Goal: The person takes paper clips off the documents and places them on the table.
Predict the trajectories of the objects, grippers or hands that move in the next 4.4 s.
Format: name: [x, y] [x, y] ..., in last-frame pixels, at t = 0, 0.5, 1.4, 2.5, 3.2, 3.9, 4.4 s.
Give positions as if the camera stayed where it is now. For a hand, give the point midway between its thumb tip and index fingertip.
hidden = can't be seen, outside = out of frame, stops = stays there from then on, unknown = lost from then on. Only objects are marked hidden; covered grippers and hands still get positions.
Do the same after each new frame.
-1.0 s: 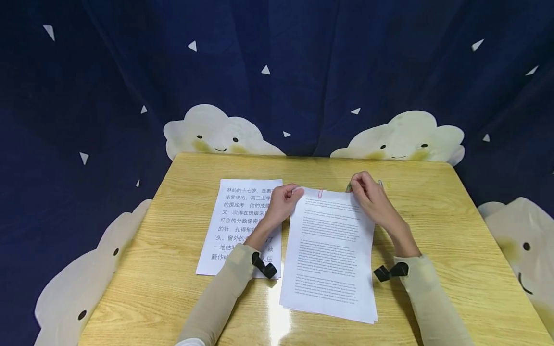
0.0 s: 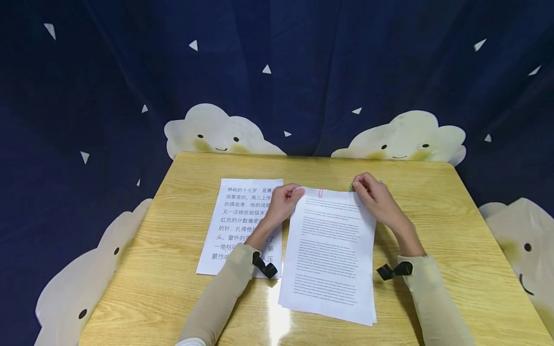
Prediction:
green paper clip: [351, 187] [355, 186] [362, 186] [370, 186] [375, 188] [379, 189] [380, 191]
right hand: [356, 185] [360, 183] [366, 182] [375, 182] [380, 183] [382, 185] [384, 186]

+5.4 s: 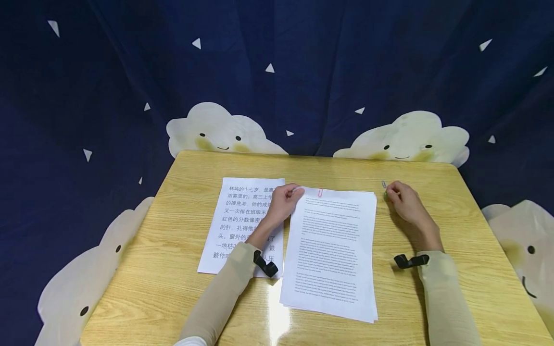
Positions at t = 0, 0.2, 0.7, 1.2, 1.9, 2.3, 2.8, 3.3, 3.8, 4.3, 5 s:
right hand: [389, 191] [390, 192] [390, 193] [388, 194] [389, 194] [389, 194] [390, 194] [391, 192] [393, 190] [389, 184] [376, 183]

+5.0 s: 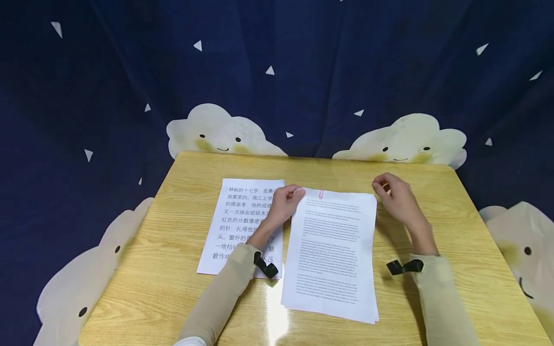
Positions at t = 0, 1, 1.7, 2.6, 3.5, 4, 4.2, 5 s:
right hand: [375, 184] [350, 193] [336, 189] [332, 192] stops

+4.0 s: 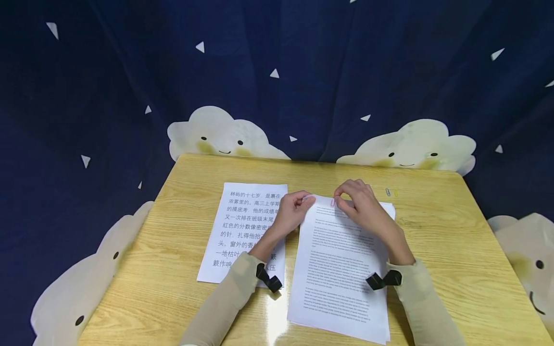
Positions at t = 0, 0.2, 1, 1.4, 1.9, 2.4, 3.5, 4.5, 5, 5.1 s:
red paper clip: [332, 203] [333, 203] [332, 202] [332, 202] [332, 202] [332, 201] [356, 188] [374, 190] [386, 190] [388, 191]
stack of small-print documents: [342, 264] [342, 264] [343, 263] [343, 263] [343, 263] [342, 263] [338, 258] [335, 252] stops
left hand: [319, 200] [318, 199] [318, 199] [318, 199] [318, 199] [318, 199] [312, 198] [307, 195] stops
right hand: [337, 199] [337, 199] [337, 199] [337, 200] [338, 199] [338, 199] [361, 187] [378, 185] [389, 186] [392, 186]

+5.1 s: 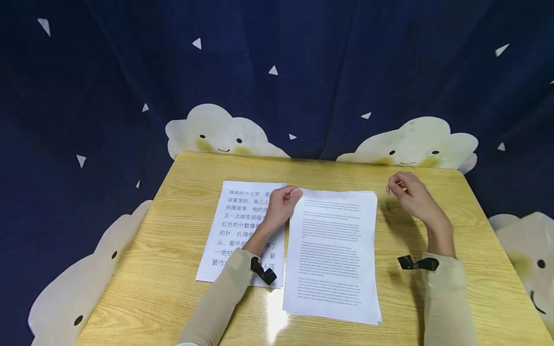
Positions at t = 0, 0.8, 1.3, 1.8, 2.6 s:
red paper clip: [388, 190] [394, 200] [394, 205] stops
right hand: [392, 185] [398, 194] [397, 201] [398, 202] [390, 191]

